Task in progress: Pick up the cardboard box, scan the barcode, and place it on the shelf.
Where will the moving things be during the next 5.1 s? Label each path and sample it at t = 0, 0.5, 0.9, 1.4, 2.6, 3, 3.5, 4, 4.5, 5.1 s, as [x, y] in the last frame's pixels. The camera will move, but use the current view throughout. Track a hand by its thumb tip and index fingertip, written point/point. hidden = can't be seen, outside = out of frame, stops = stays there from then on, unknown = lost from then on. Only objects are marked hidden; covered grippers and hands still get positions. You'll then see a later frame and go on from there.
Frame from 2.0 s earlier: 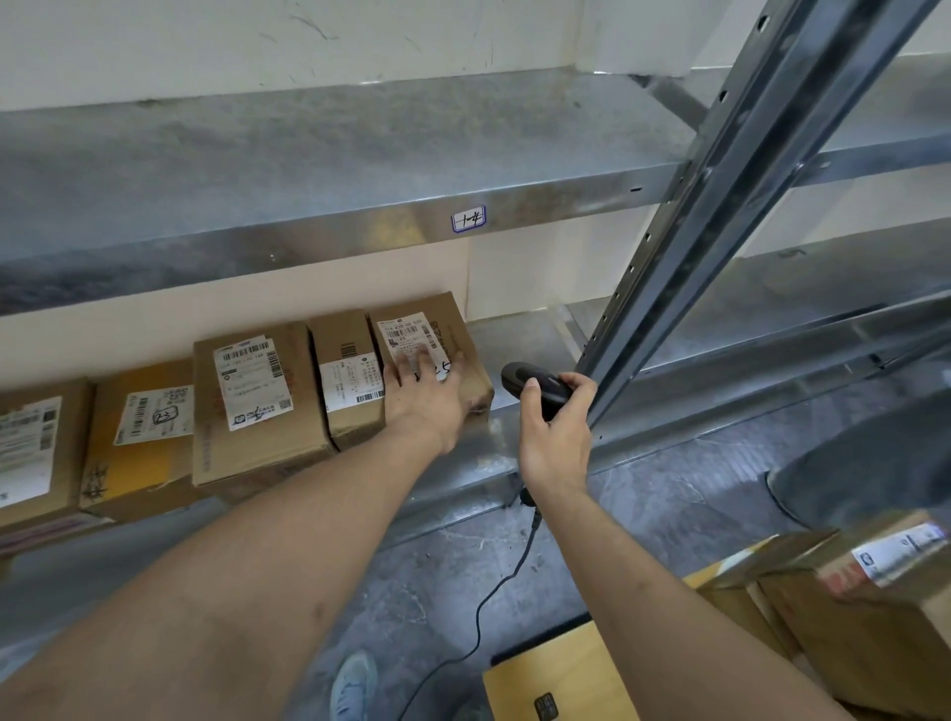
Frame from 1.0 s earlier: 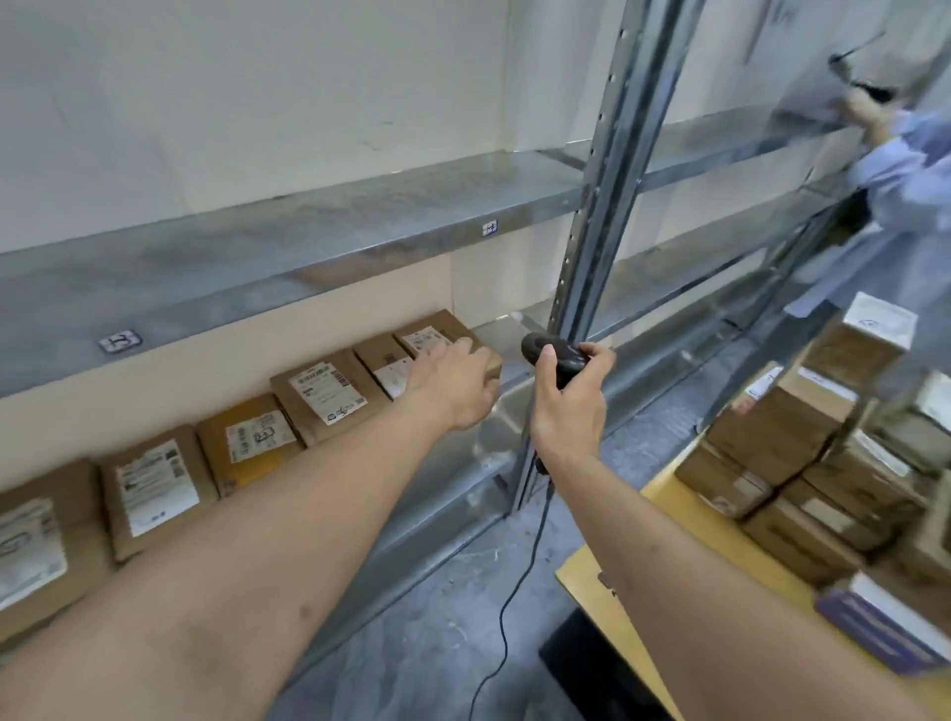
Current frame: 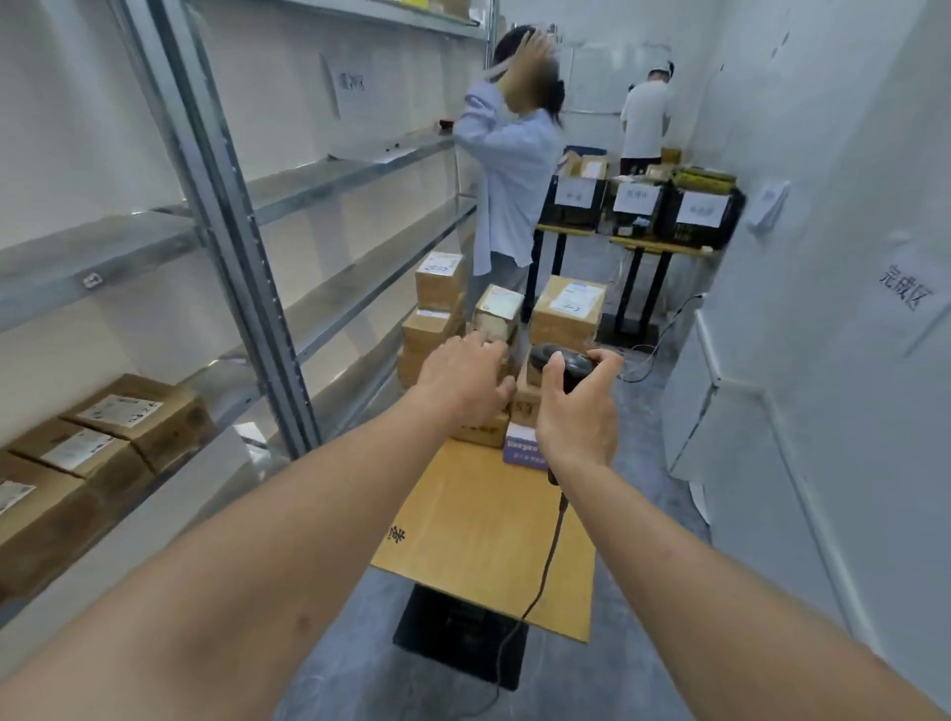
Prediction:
black corded barcode scanner: [565, 364] [671, 339] [644, 309] [656, 310] [490, 386] [407, 425] [191, 474] outside hidden hidden
cardboard box with blue and white label: [569, 312] [569, 312] [573, 303] [575, 308] [406, 374] [315, 412] [69, 512] outside hidden hidden
left hand: [515, 376]/[500, 350] [601, 338]/[582, 320] [604, 308]/[565, 287] [608, 329]/[560, 300] [427, 445]/[374, 344] [358, 476]/[258, 395] [169, 549]/outside outside unknown
right hand: [567, 355]/[591, 360] [673, 331]/[690, 338] [643, 302]/[659, 308] [656, 304]/[669, 307] [487, 388]/[496, 369] [404, 421]/[420, 406] [180, 473]/[207, 450] outside unknown

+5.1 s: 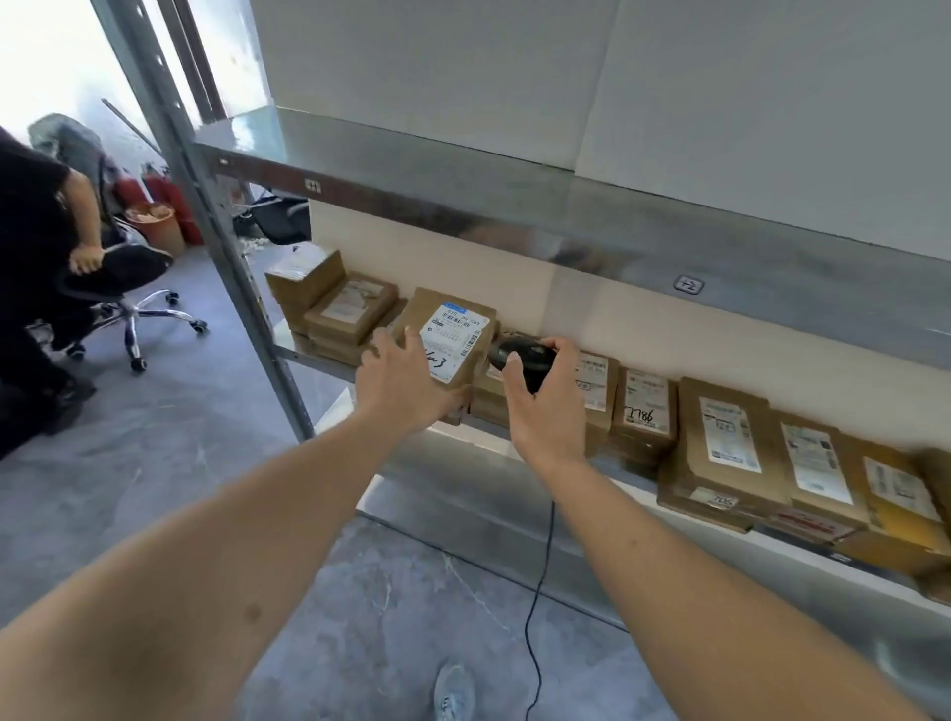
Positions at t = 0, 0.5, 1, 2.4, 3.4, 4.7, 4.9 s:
black corded barcode scanner: [525, 358] [439, 288] [387, 261] [499, 324] hidden hidden hidden
cardboard box with blue and white label: [444, 340] [389, 295] [371, 282] stops
left hand: [481, 386]/[405, 323] [408, 306]/[350, 270] [367, 281]/[323, 247] [463, 336]/[477, 317] outside unknown
right hand: [516, 355]/[542, 342] [430, 283]/[452, 277] [380, 257]/[404, 255] [494, 314]/[523, 323] unknown

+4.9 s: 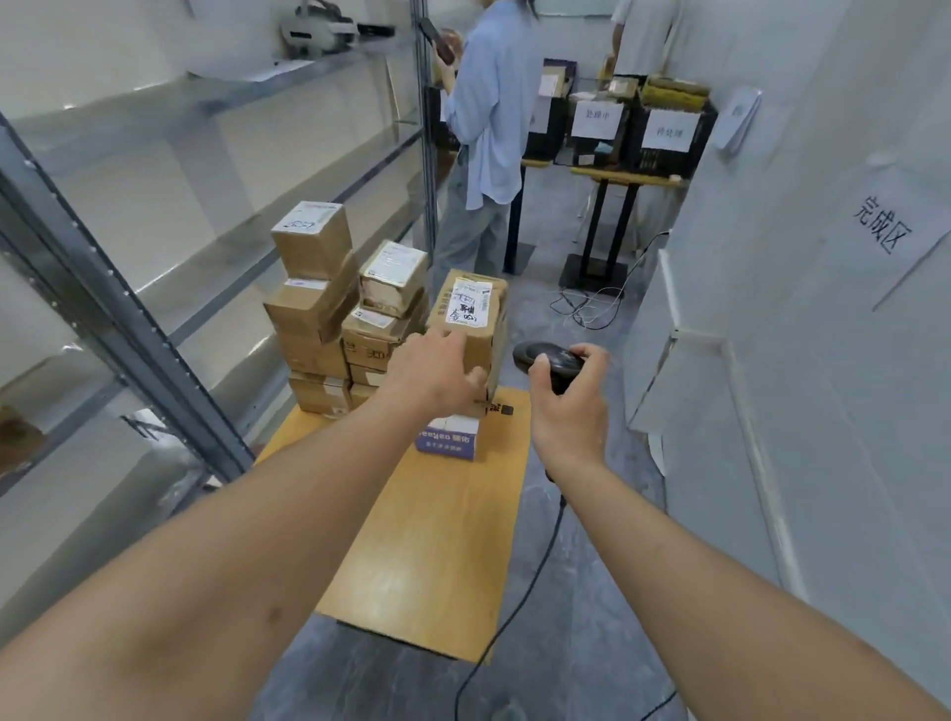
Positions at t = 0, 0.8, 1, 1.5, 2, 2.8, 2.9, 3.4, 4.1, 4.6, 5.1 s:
black corded barcode scanner: [550, 363] [539, 320] [542, 324] [534, 349] [449, 461] [208, 563] [174, 576] outside hidden hidden hidden
small cardboard box with printed text and scribbled label: [468, 315] [472, 311] [479, 315] [475, 328] [396, 399] [154, 508] [102, 545] outside hidden hidden hidden
left hand: [484, 368]/[461, 344] [502, 329]/[455, 304] [503, 337]/[461, 299] [482, 385]/[454, 311] [366, 504]/[360, 379] [183, 619]/[67, 537] [139, 637]/[8, 587] outside unknown
right hand: [546, 358]/[568, 354] [537, 315]/[551, 314] [540, 320]/[554, 317] [533, 349]/[547, 337] [443, 464]/[465, 434] [198, 566]/[234, 527] [161, 575]/[201, 538] outside unknown

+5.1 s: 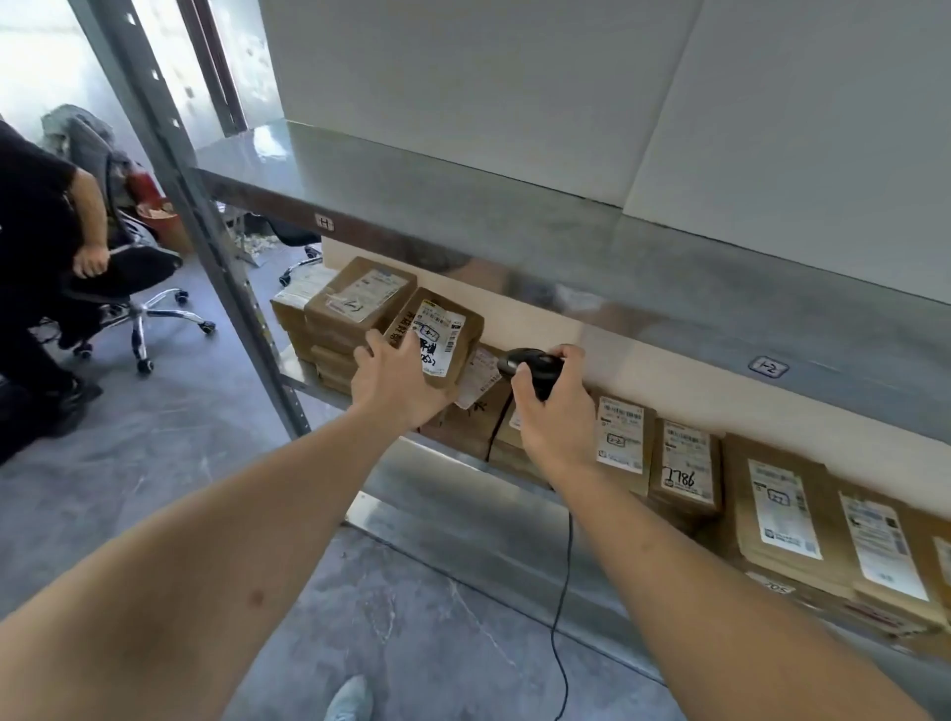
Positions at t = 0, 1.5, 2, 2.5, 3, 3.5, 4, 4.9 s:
black corded barcode scanner: [532, 367] [508, 345] [540, 360] [780, 544] outside hidden hidden hidden
left hand: [466, 386]/[417, 347] [440, 350]/[421, 329] [474, 361]/[476, 330] [664, 488]/[671, 442] outside unknown
right hand: [524, 364]/[552, 351] [500, 339]/[530, 334] [533, 355]/[568, 352] [781, 530]/[830, 546] unknown

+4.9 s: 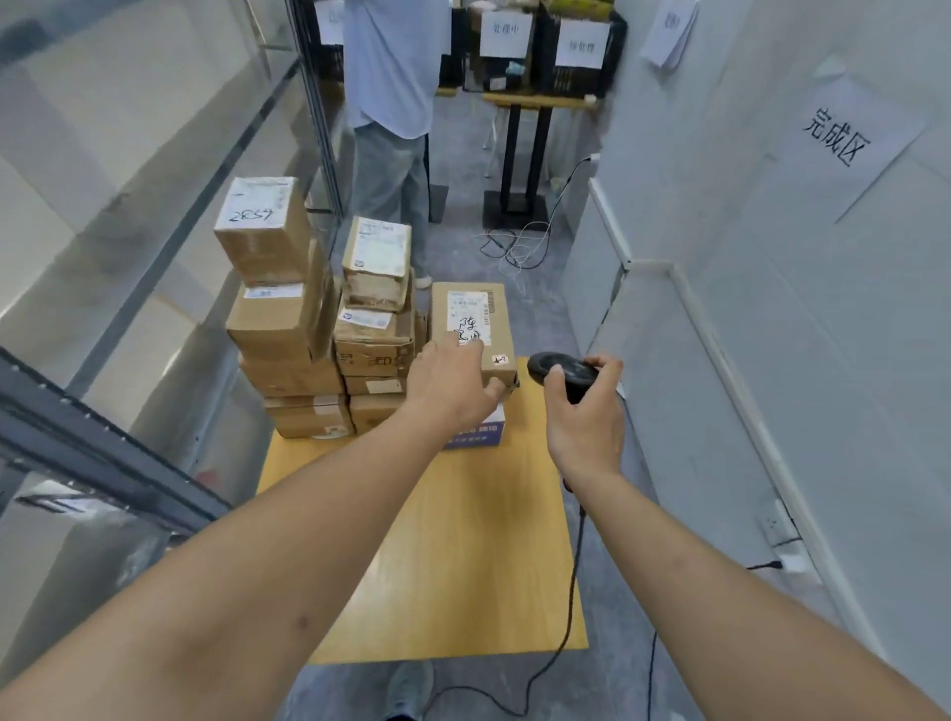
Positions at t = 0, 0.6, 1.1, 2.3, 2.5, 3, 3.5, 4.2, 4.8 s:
black corded barcode scanner: [565, 373] [547, 360] [571, 382] [445, 587] [442, 586] [426, 599] [424, 609] [341, 682] outside
long cardboard box with handwritten label and small sticker: [473, 330] [472, 330] [491, 360] [388, 583] [390, 596] [390, 595] [395, 604] [287, 662] outside
left hand: [500, 378]/[476, 353] [522, 360]/[464, 320] [547, 400]/[479, 348] [439, 678]/[362, 589] [399, 653]/[354, 605] [351, 660]/[323, 605] [367, 670]/[332, 612] outside/[206, 677] outside
right hand: [561, 365]/[583, 366] [545, 354]/[565, 354] [569, 375]/[588, 376] [440, 585]/[465, 568] [438, 585]/[463, 570] [420, 598]/[445, 581] [417, 607]/[442, 592] [336, 679]/[372, 658] outside

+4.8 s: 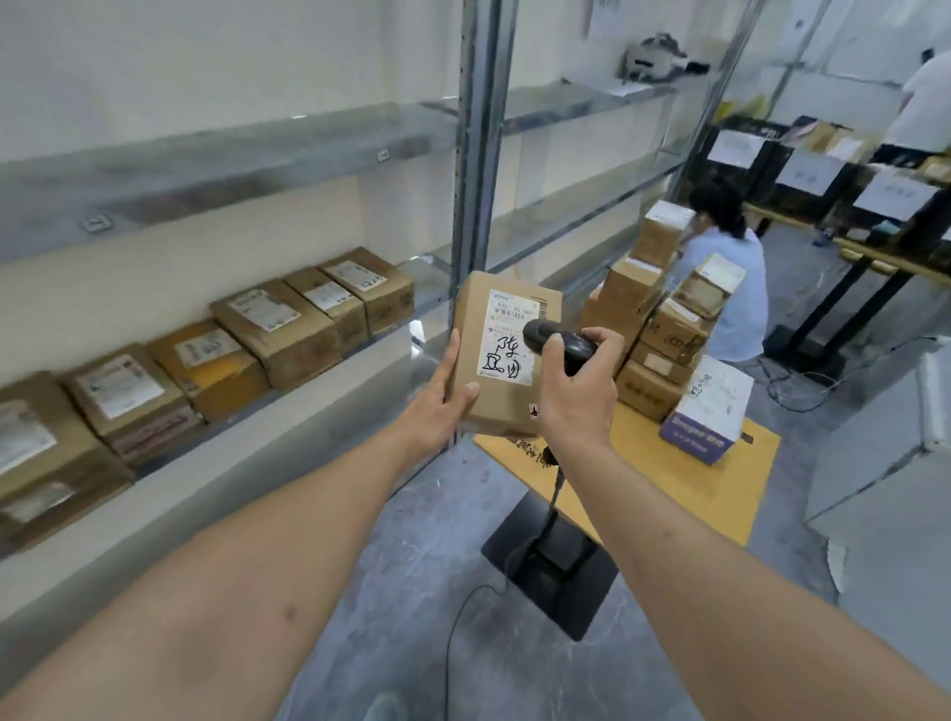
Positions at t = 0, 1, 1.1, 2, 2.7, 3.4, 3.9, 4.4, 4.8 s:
black corded barcode scanner: [560, 345] outside outside outside outside outside outside outside outside
long cardboard box with handwritten label and small sticker: [505, 352] outside outside outside outside outside outside stops
left hand: [481, 380]/[456, 327] outside outside outside outside outside outside outside outside
right hand: [562, 336]/[582, 336] outside outside outside outside outside outside outside outside

